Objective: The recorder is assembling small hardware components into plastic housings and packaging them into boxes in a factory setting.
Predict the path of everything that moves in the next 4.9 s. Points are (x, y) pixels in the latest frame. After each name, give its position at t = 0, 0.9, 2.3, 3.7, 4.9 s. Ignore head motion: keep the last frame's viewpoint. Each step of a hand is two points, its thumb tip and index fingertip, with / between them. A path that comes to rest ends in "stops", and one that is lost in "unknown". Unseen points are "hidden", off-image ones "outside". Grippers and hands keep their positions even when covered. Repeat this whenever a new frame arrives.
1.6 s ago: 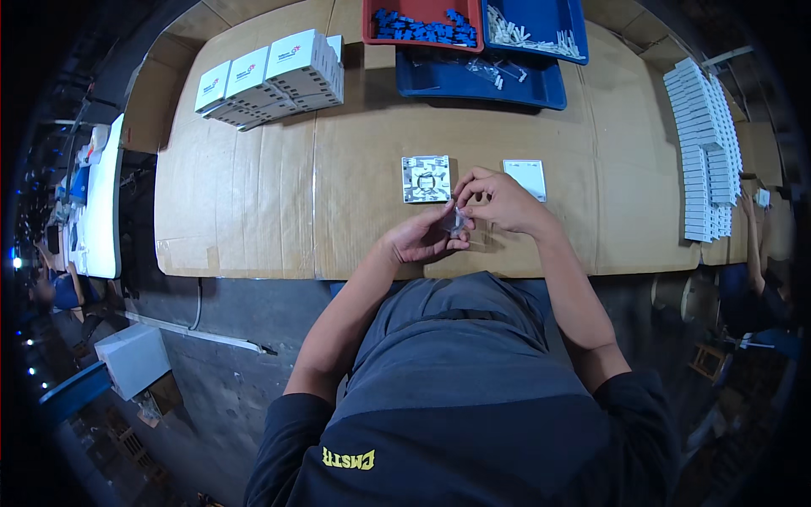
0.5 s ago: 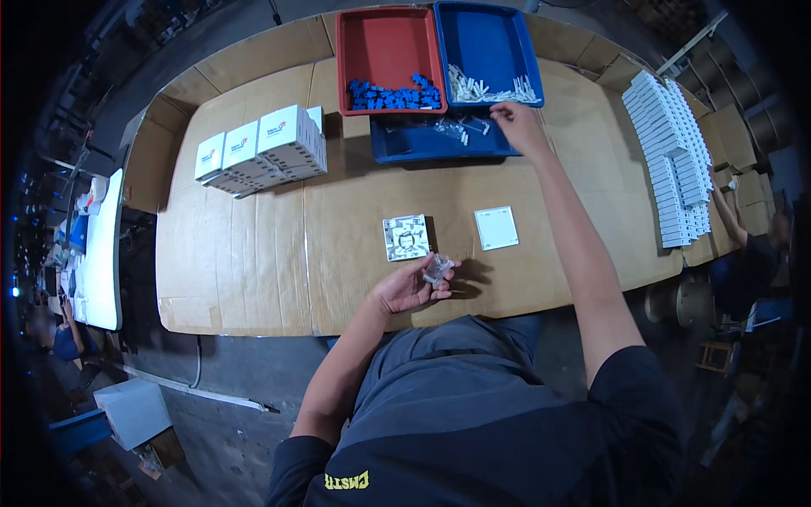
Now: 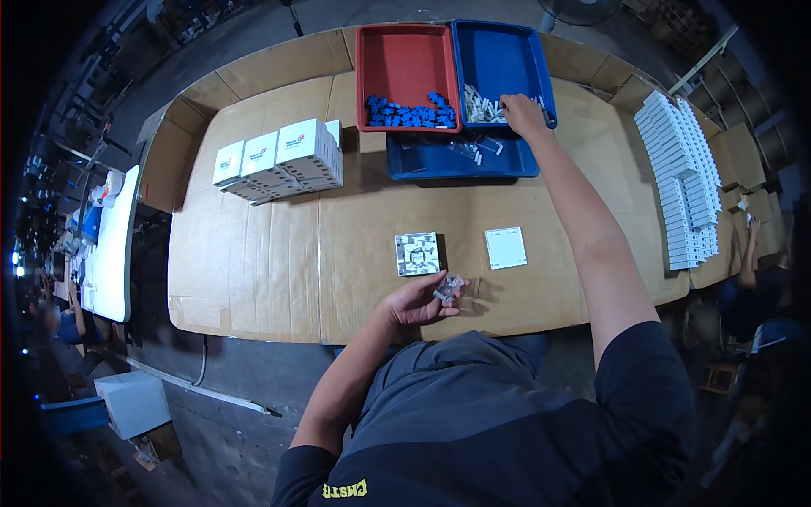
small white wall plug: (502, 106) (469, 270) hidden hidden hidden
small white wall plug: hidden hidden hidden (520, 100) (448, 279)
right hand: (508, 108)/(504, 104) (469, 271)/(470, 266) (524, 116)/(519, 112) (515, 101)/(514, 96) (451, 278)/(447, 280)

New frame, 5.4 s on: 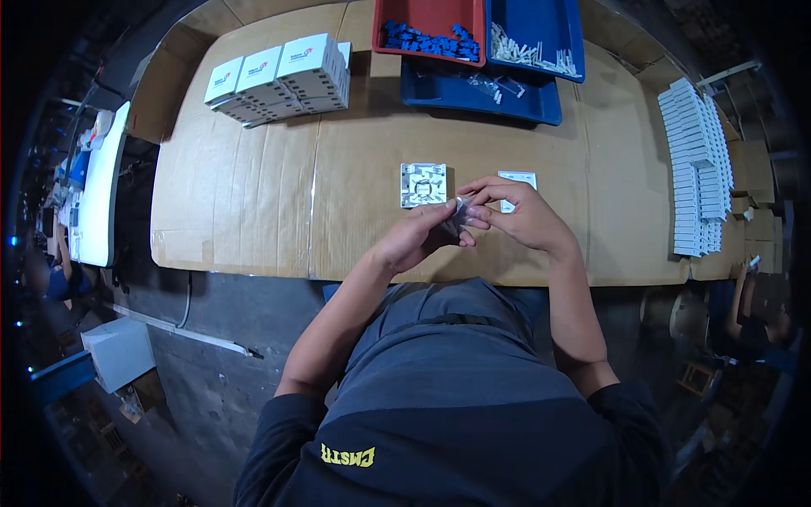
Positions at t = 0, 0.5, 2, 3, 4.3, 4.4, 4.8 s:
small clear plastic bag: (461, 214) (442, 234) (443, 200) (444, 200) (437, 189) stops
small white wall plug: hidden (559, 72) (446, 190) hidden hidden hidden hidden
left hand: (448, 200)/(472, 215) (436, 219)/(457, 225) (431, 186)/(456, 190) (440, 202)/(448, 203) (426, 185)/(427, 180) stops
right hand: (474, 211)/(468, 208) (550, 71)/(549, 69) (455, 191)/(453, 189) (460, 200)/(458, 197) (455, 186)/(450, 182) stops

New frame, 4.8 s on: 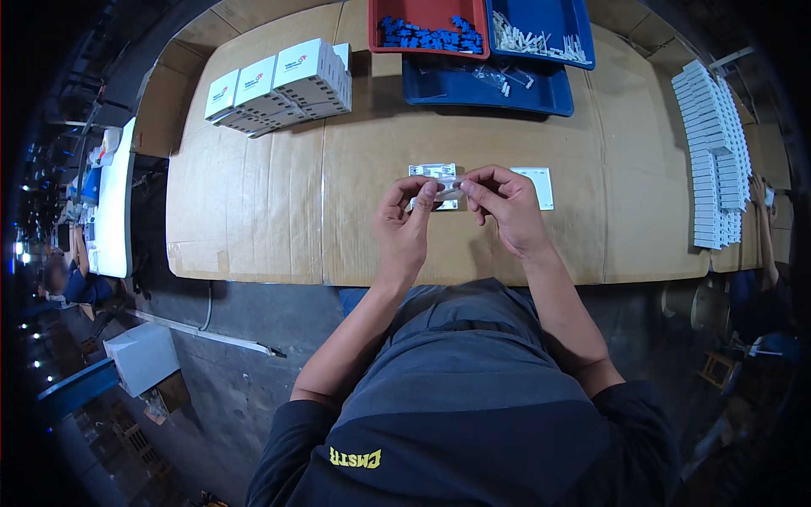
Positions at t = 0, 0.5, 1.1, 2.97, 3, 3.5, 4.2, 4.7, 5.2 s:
small clear plastic bag: (447, 190) (447, 193) (445, 193) (449, 211) (448, 211) (444, 204) (448, 194) stops
left hand: (431, 187)/(432, 182) (431, 187)/(431, 179) (431, 187)/(432, 181) (442, 197)/(441, 190) (443, 197)/(442, 191) (435, 194)/(436, 186) (429, 198)/(432, 192) (432, 197)/(430, 183) (433, 206)/(434, 187)
right hand: (467, 187)/(462, 184) (463, 183)/(460, 182) (456, 186)/(455, 183) (455, 192)/(453, 189) (455, 193)/(453, 190) (453, 195)/(452, 190) (468, 205)/(463, 192) stops

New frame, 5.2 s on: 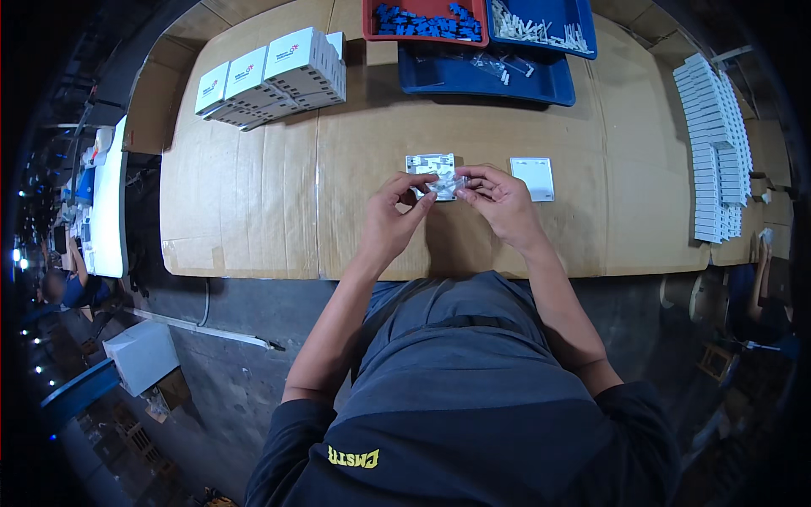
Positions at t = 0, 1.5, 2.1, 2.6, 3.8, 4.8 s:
small blue adapter: hidden hidden hidden (414, 17) (423, 170) (422, 160)
left hand: (431, 198)/(431, 177) (416, 210)/(422, 187) (434, 211)/(418, 164) (438, 210)/(416, 157) (434, 209)/(410, 158) (428, 208)/(409, 156)
right hand: (461, 191)/(456, 171) (451, 193)/(455, 193) (462, 68)/(461, 66) (412, 20)/(411, 11) (426, 175)/(424, 160) (445, 182)/(441, 159)

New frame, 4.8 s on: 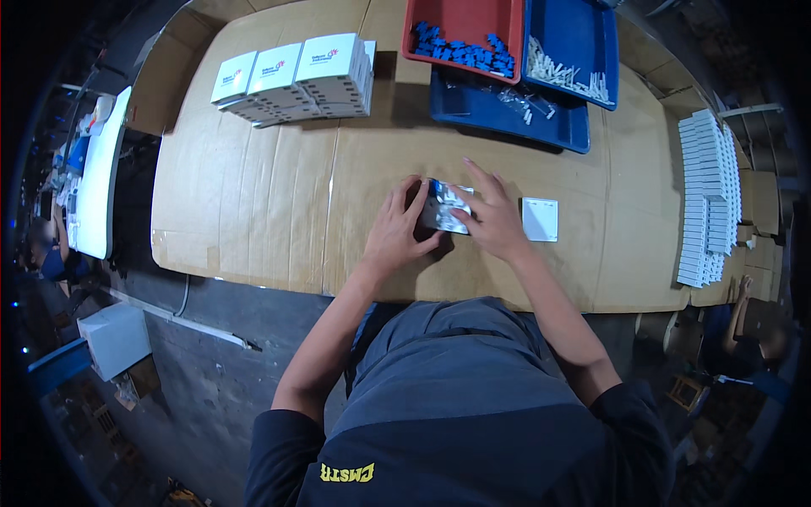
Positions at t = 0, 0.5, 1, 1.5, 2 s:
small clear plastic bag: (447, 212) (431, 193) (432, 209) (457, 228) (461, 227)
white square plastic housing: (447, 208) (433, 191) (437, 214) (460, 231) (464, 230)
white square housing lid: (540, 219) (547, 231) (521, 214) (508, 201) (475, 201)
small blue adapter: (438, 188) (434, 168) (452, 210) (481, 247) (485, 246)
left hand: (438, 235)/(427, 182) (436, 219)/(409, 169) (432, 223)/(408, 181) (424, 200)/(474, 203) (428, 201)/(472, 203)
right hand: (459, 214)/(458, 190) (549, 248)/(550, 234) (511, 231)/(539, 198) (527, 195)/(494, 165) (495, 212)/(466, 184)

